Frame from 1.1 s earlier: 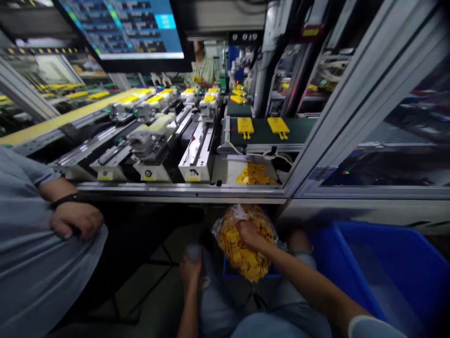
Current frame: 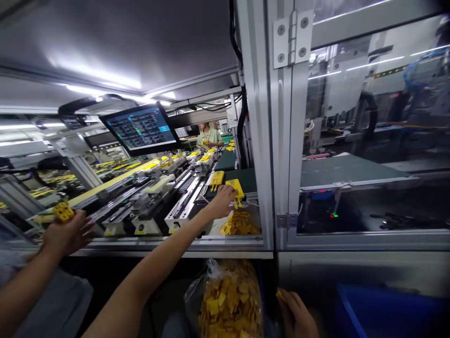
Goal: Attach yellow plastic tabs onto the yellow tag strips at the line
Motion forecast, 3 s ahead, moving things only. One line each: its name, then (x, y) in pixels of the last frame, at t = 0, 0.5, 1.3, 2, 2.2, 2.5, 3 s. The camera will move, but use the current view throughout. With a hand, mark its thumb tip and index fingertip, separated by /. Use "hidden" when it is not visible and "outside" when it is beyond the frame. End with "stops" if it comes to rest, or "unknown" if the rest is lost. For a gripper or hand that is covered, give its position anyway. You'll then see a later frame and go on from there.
yellow tag with black characters and two prongs: (236, 190) (233, 323) outside outside outside outside (188, 248)
small yellow plastic tab: (279, 294) (297, 297) hidden hidden hidden hidden hidden
left hand: (236, 203)/(238, 194) (240, 293)/(239, 288) outside outside outside outside (199, 252)/(199, 243)
right hand: (282, 303)/(275, 291) (296, 302)/(297, 288) outside outside outside outside (239, 328)/(237, 327)

